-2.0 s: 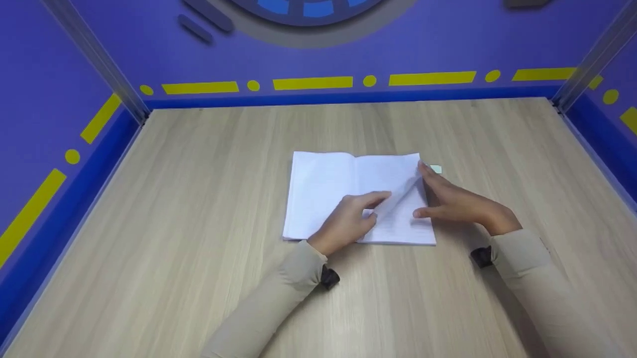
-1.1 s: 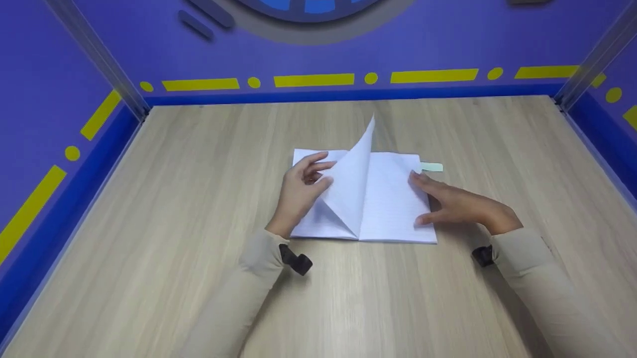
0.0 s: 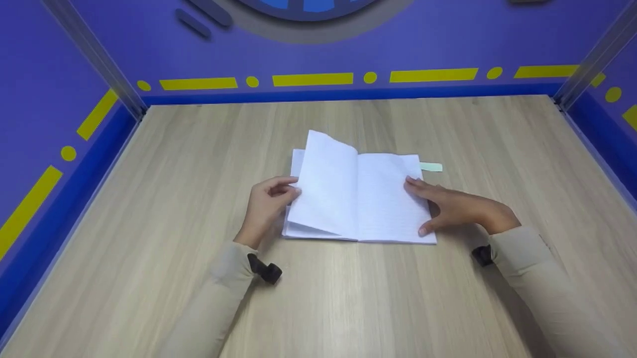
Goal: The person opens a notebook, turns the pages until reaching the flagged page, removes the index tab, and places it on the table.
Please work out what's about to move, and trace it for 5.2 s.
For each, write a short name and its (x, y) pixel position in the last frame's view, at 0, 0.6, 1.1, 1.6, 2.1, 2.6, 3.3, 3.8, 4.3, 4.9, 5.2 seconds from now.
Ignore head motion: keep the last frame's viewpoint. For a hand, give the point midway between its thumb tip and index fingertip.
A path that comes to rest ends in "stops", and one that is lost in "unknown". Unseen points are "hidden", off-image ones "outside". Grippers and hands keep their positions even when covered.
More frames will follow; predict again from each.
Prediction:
left hand: (302, 190) (294, 201) (294, 206) (294, 206) (294, 206) (294, 208) (294, 209) (294, 209) (294, 209) (295, 208) (295, 203)

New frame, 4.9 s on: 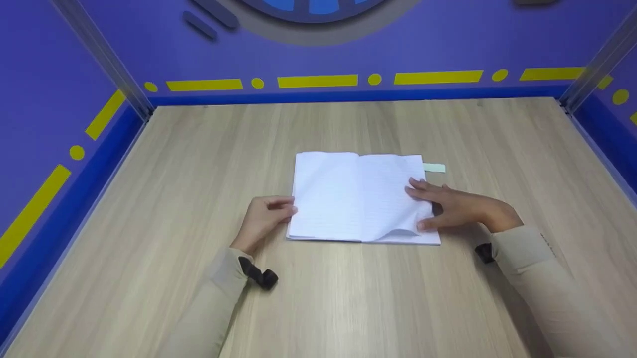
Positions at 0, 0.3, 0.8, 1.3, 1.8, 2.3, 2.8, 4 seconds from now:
left hand: (298, 209) (298, 203) (338, 205) (391, 220) (407, 227) (406, 226) (402, 219) (345, 174)

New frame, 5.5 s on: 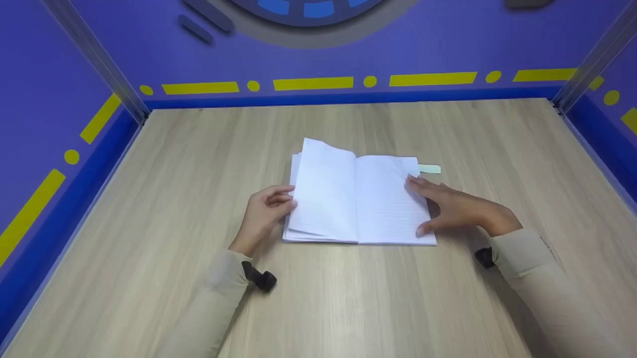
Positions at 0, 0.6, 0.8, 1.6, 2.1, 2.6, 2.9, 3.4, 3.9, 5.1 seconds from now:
left hand: (299, 201) (295, 209) (294, 210) (294, 212) (294, 213) (294, 213) (294, 213) (294, 212) (295, 212) (355, 216)

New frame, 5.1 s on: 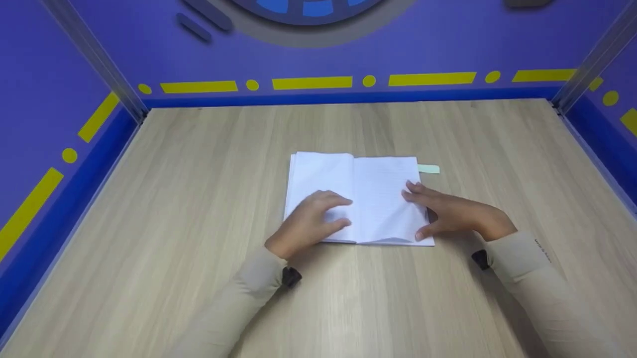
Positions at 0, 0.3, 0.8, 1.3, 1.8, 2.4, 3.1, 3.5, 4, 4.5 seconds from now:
left hand: (354, 216) (378, 227) (398, 236) (396, 233) (392, 229) (383, 215) (345, 181) (325, 178) (308, 183) (297, 193)

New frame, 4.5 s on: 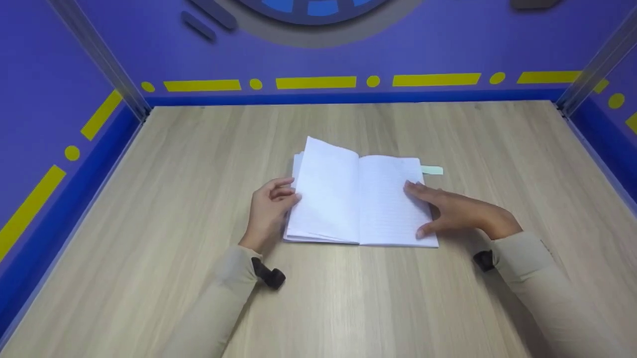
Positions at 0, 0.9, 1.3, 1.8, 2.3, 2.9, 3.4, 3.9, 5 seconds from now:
left hand: (300, 192) (295, 203) (297, 203) (297, 203) (297, 203) (296, 202) (295, 200) (325, 202) (412, 238)

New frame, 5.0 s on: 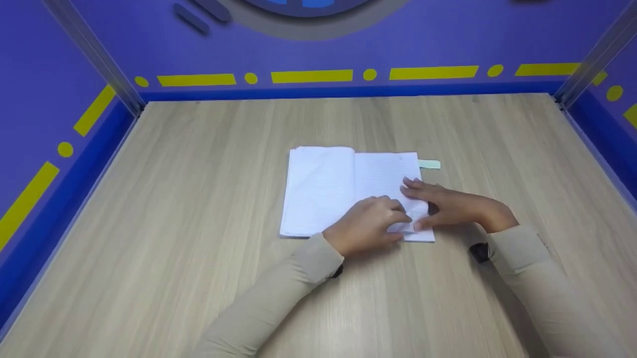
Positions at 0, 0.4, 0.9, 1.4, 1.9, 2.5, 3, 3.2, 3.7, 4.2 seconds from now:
left hand: (408, 232) (403, 230) (402, 226) (399, 221) (396, 215) (382, 193) (359, 180) (353, 179) (335, 178) (318, 184)

